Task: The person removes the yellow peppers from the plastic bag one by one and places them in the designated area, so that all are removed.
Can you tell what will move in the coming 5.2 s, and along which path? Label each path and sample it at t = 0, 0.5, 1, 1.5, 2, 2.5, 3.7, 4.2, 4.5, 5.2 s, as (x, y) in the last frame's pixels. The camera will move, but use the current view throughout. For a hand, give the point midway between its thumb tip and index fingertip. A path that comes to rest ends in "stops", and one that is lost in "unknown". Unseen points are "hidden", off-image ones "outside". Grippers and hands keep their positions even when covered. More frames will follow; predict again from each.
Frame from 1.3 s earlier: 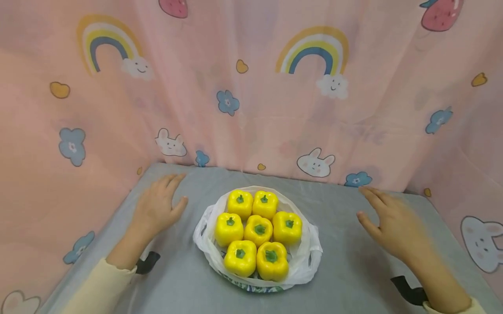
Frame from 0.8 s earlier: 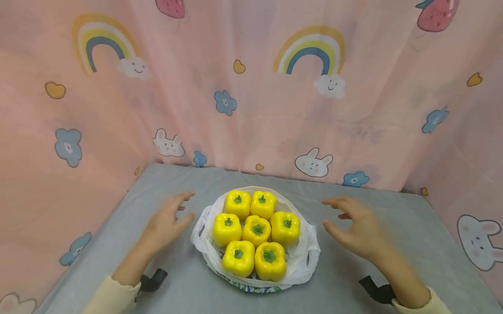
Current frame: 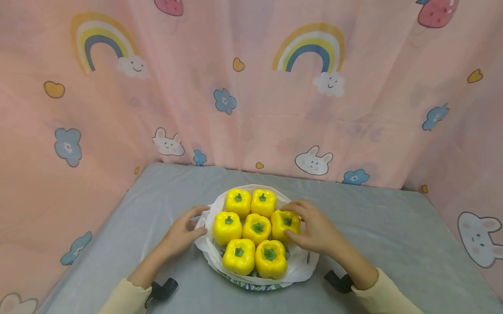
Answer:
yellow bell pepper: (284, 226) (285, 225) (284, 225) (288, 220) (305, 204) (319, 199) stops
right hand: (289, 221) (286, 222) (283, 223) (288, 216) (305, 199) (320, 194) (323, 195) (325, 195) (322, 199) (298, 223)

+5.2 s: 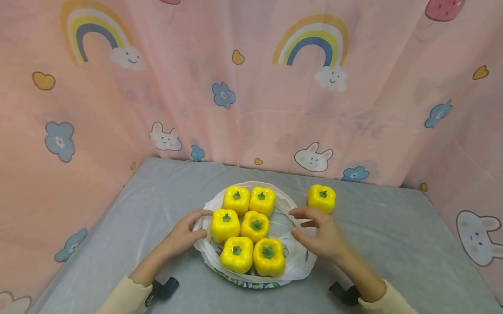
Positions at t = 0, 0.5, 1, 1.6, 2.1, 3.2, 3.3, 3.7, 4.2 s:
yellow bell pepper: (269, 257) (269, 257) (269, 257) (269, 257) (269, 257) (290, 227) (295, 223) (313, 208) (341, 196)
right hand: (298, 221) (288, 235) (276, 247) (270, 252) (269, 251) (292, 222) (297, 217) (315, 203) (342, 191)

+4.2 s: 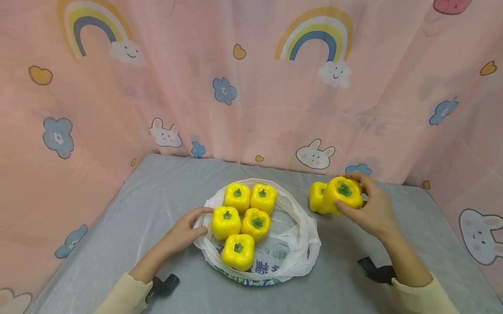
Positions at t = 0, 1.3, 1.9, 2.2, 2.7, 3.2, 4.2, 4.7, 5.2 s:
yellow bell pepper: (343, 194) (352, 199) (350, 202) stops
right hand: (344, 189) (354, 192) (352, 195) (351, 195) (349, 195) (347, 189) (305, 182) (282, 188) (274, 192)

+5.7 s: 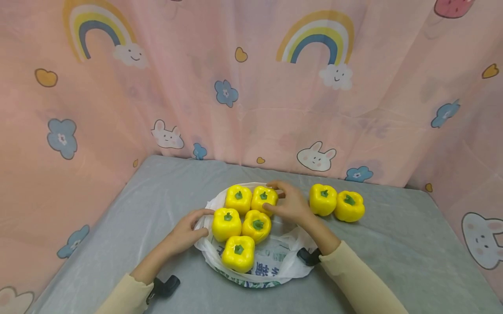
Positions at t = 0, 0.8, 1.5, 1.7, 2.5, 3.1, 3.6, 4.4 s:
yellow bell pepper: (264, 200) (264, 199) (272, 195) (277, 192) (307, 180) (341, 183) (375, 186) (385, 199)
right hand: (272, 195) (270, 196) (277, 190) (282, 186) (311, 175) (347, 176) (381, 178) (390, 192)

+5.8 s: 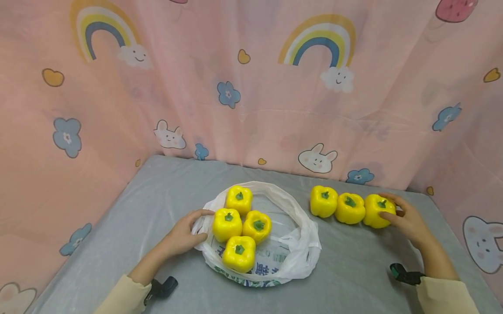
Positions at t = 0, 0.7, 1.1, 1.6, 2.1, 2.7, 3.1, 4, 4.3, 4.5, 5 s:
right hand: (384, 201) (386, 196) (382, 192) (363, 188) (333, 190) (303, 198) (288, 206) (264, 220) (261, 220) stops

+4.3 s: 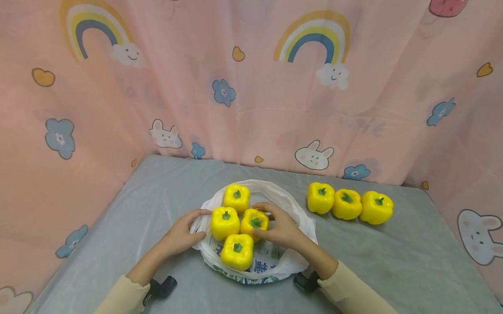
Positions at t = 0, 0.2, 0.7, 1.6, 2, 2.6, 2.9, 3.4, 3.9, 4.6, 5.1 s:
yellow bell pepper: (255, 224) (254, 224) (255, 224) (279, 216) (296, 212) (323, 212) (325, 216) (324, 220) stops
right hand: (259, 217) (257, 218) (258, 218) (281, 209) (299, 206) (325, 207) (326, 211) (327, 216) stops

